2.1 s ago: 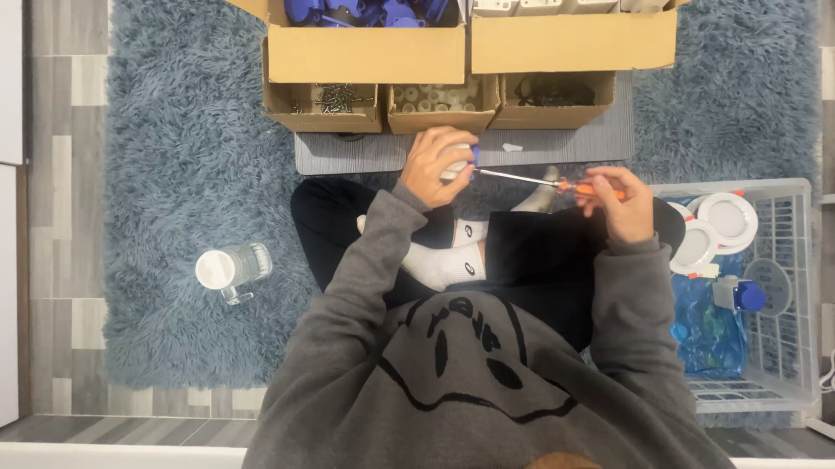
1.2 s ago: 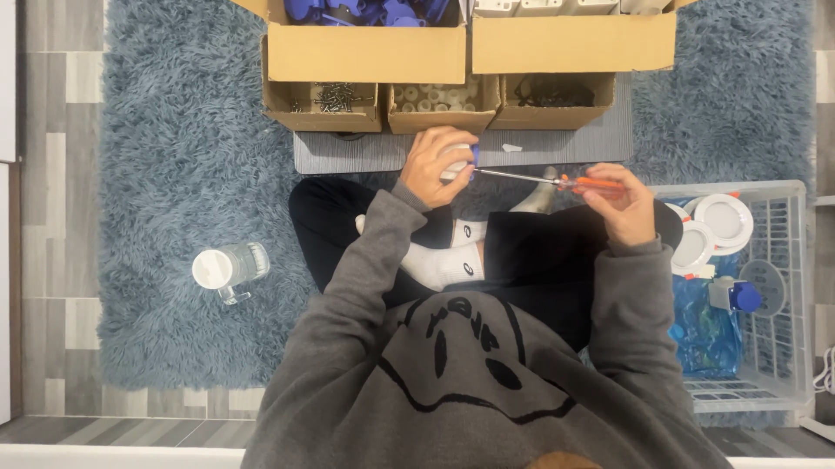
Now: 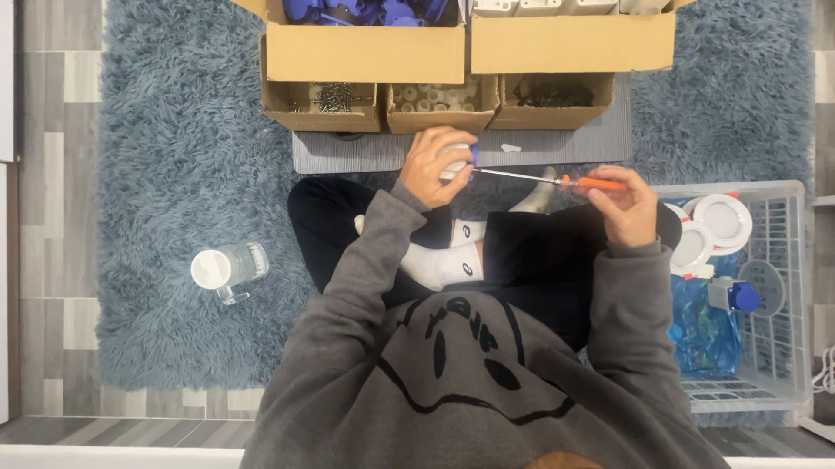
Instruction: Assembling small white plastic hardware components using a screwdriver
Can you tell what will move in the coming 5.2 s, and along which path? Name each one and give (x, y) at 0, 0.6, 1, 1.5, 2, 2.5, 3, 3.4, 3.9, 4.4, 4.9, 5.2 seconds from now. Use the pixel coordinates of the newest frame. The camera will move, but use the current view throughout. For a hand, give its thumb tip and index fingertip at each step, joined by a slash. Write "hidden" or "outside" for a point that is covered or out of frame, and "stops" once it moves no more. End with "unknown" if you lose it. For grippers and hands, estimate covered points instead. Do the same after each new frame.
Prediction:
orange-handled screwdriver: (558, 181) (557, 182) (557, 185) (556, 187) (556, 187) (555, 188) (552, 185) (554, 184) (556, 185) (558, 191) (560, 196) (560, 209)
left hand: (472, 167)/(475, 158) (472, 167)/(475, 159) (473, 166)/(475, 160) (473, 168)/(475, 160) (473, 166)/(475, 160) (473, 169)/(475, 161) (472, 173)/(474, 160) (469, 173)/(473, 159) (470, 173)/(473, 163) (471, 180)/(474, 169) (478, 182)/(479, 171) (478, 184)/(483, 171)
right hand: (590, 191)/(601, 172) (591, 190)/(597, 175) (594, 184)/(593, 175) (599, 181)/(591, 175) (605, 177)/(586, 177) (605, 179)/(586, 178) (595, 184)/(589, 172) (586, 191)/(598, 168) (587, 197)/(595, 176) (585, 205)/(599, 179) (589, 209)/(597, 177) (584, 199)/(582, 212)

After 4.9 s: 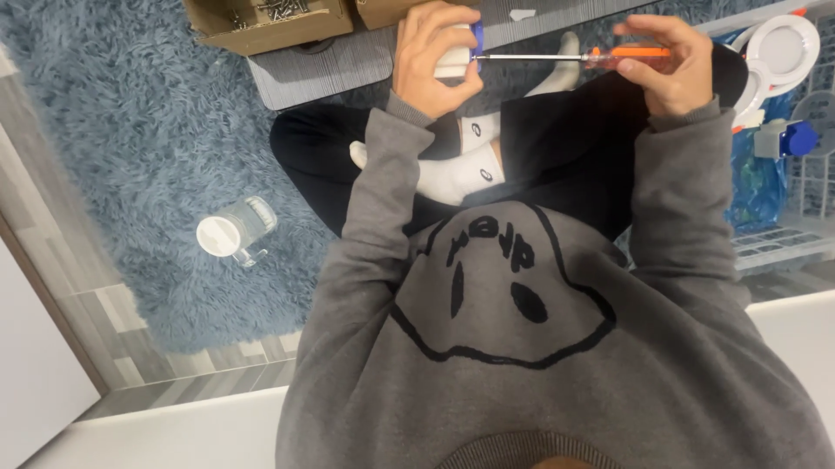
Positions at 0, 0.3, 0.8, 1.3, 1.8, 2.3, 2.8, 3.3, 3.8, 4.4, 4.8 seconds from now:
orange-handled screwdriver: (583, 57) (582, 74) (588, 54) (587, 53) (592, 50) (590, 54) (598, 47) (596, 42) (599, 25) stops
white plastic socket housing: (454, 55) (456, 55) (456, 38) (460, 32) (461, 32) (462, 32) (464, 28) (455, 20) (455, 20) (452, 29) (447, 13)
blue socket cap: (478, 40) (480, 43) (481, 23) (485, 18) (485, 20) (485, 18) (490, 16) (486, 12) (486, 12) (477, 21) (473, 10)
small metal screw: hidden hidden hidden hidden (480, 42) (478, 42) (502, 29) outside hidden hidden hidden
left hand: (475, 63)/(474, 48) (474, 66)/(479, 47) (474, 50)/(478, 30) (480, 43)/(482, 23) (479, 45)/(482, 27) (484, 46)/(487, 34) (490, 33)/(501, 20) outside (432, 8)/(428, 2) (485, 42)/outside (479, 32)/(478, 1)
right hand: (621, 69)/(633, 19) (615, 54)/(611, 73) (634, 49)/(641, 57) (621, 51)/(620, 47) (619, 74)/(634, 49) (634, 42)/(627, 41) (648, 49)/(642, 35) (650, 41)/(642, 31) (650, 42)/(646, 17) (681, 12)/(668, 1) (680, 11)/(668, 1)

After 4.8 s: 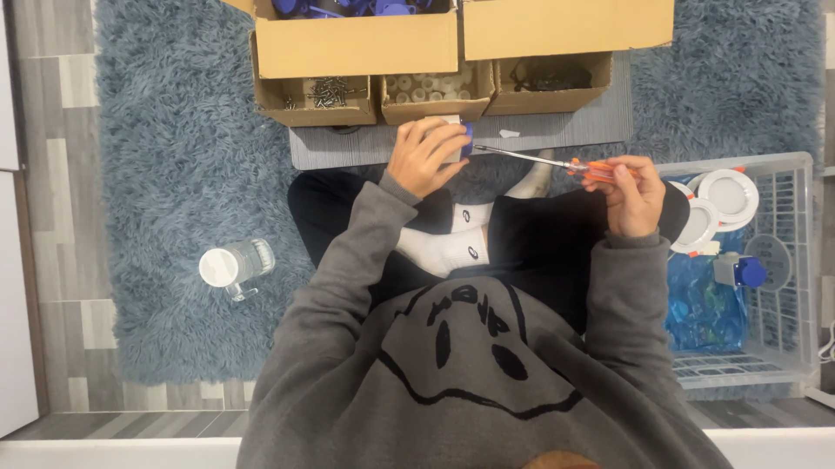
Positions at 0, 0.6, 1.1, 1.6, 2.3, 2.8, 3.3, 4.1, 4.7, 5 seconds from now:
left hand: (471, 156)/(471, 136) (467, 161)/(468, 151) stops
right hand: (625, 167)/(617, 159) (621, 170)/(613, 162) (621, 166)/(613, 159) (614, 162)/(596, 155) (607, 160)/(584, 165) (579, 183)/(587, 159) (580, 185)/(592, 165) (594, 173)/(587, 171) (602, 180)/(601, 173) (608, 181)/(606, 174)

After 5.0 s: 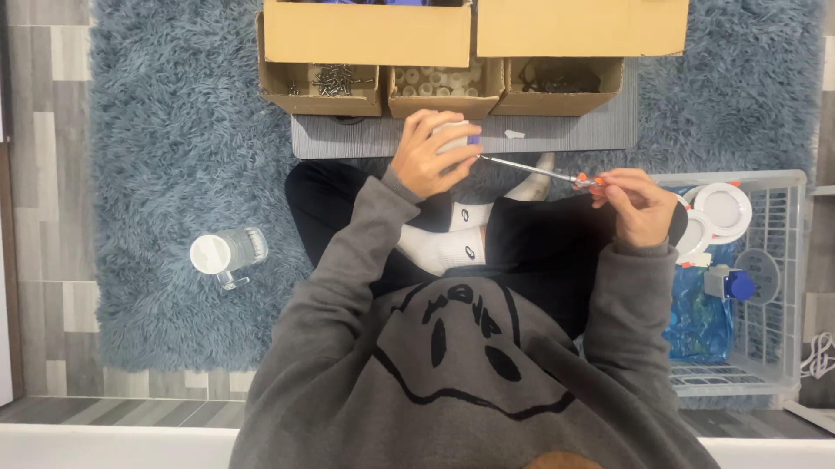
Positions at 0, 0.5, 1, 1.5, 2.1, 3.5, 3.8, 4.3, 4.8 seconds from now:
small metal screw: (480, 156) (371, 87) hidden hidden hidden hidden hidden hidden hidden
left hand: (476, 154)/(483, 146) (372, 89)/(362, 90) (478, 161)/(473, 118) (464, 167)/(471, 140) (472, 169)/(471, 158) (472, 167)/(480, 157) stops
right hand: (611, 186)/(609, 179) (614, 188)/(615, 182) (608, 192)/(616, 176) (626, 186)/(626, 181) (618, 184)/(619, 177) (593, 191)/(605, 174) (621, 169)/(593, 165) (603, 176)/(594, 160) (587, 184)/(596, 167)

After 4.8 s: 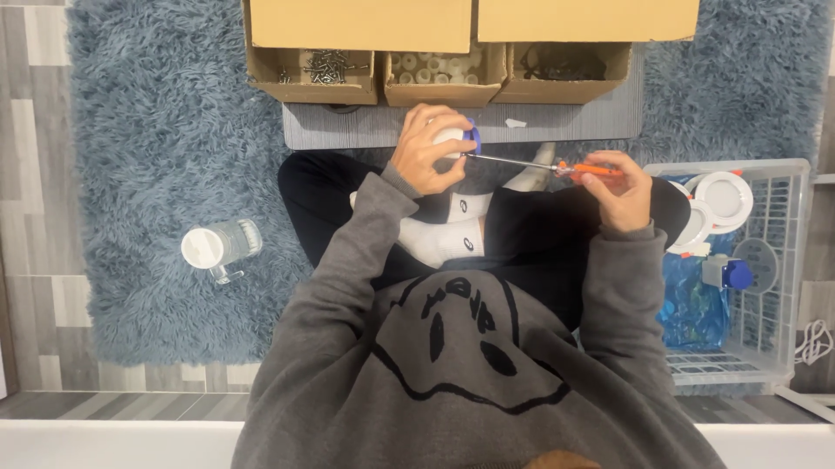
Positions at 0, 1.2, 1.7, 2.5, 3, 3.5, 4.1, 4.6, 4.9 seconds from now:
orange-handled screwdriver: (552, 167) (559, 165) (561, 165) (567, 169) (577, 176) (555, 213) (528, 231) (500, 235) (498, 235)
small metal screw: hidden hidden (469, 152) (472, 150) (482, 146) (357, 74) hidden hidden hidden
left hand: (466, 155)/(477, 147) (467, 158)/(481, 146) (463, 156)/(479, 144) (469, 151)/(476, 144) (476, 145)/(485, 139) (356, 74)/(355, 74) (485, 166)/(491, 136) (453, 169)/(474, 137) (466, 169)/(492, 130)
right hand: (582, 175)/(591, 158) (584, 177)/(602, 153) (594, 171)/(608, 148) (598, 172)/(600, 165) (608, 177)/(609, 168) (573, 197)/(573, 187) (512, 217)/(506, 205) (480, 261)/(472, 243) (479, 262)/(468, 242)

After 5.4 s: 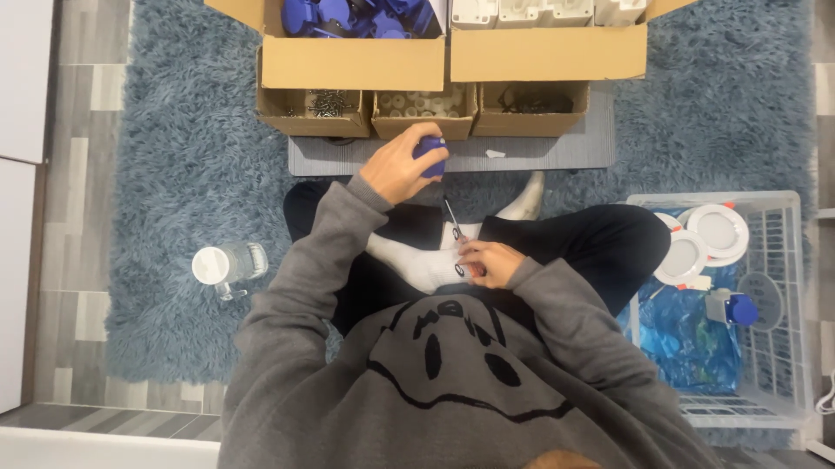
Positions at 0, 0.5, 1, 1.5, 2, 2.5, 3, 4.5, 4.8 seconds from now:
orange-handled screwdriver: (459, 236) (437, 242) (437, 242) (437, 242) (437, 242) (437, 242) (437, 242) (490, 224) (500, 229)
blue socket cap: (431, 156) (431, 208) (434, 235) (427, 231) (435, 236) (436, 235) (387, 212) stops
thin black gasket: hidden hidden hidden hidden (447, 229) (450, 224) (561, 114) hidden hidden
left hand: (439, 174)/(446, 151) (445, 225)/(443, 207) (448, 252)/(437, 233) (444, 252)/(429, 231) (451, 257)/(435, 235) (453, 258)/(440, 234) (408, 228)/(382, 205) (402, 219)/(381, 188) (407, 219)/(394, 190)
right hand: (472, 283)/(460, 263) (465, 241)/(462, 223) (454, 219)/(441, 216) (457, 215)/(450, 214) (453, 215)/(442, 215) (453, 216)/(451, 216) (587, 114)/(574, 107) (510, 242)/(502, 216) (521, 253)/(520, 227)

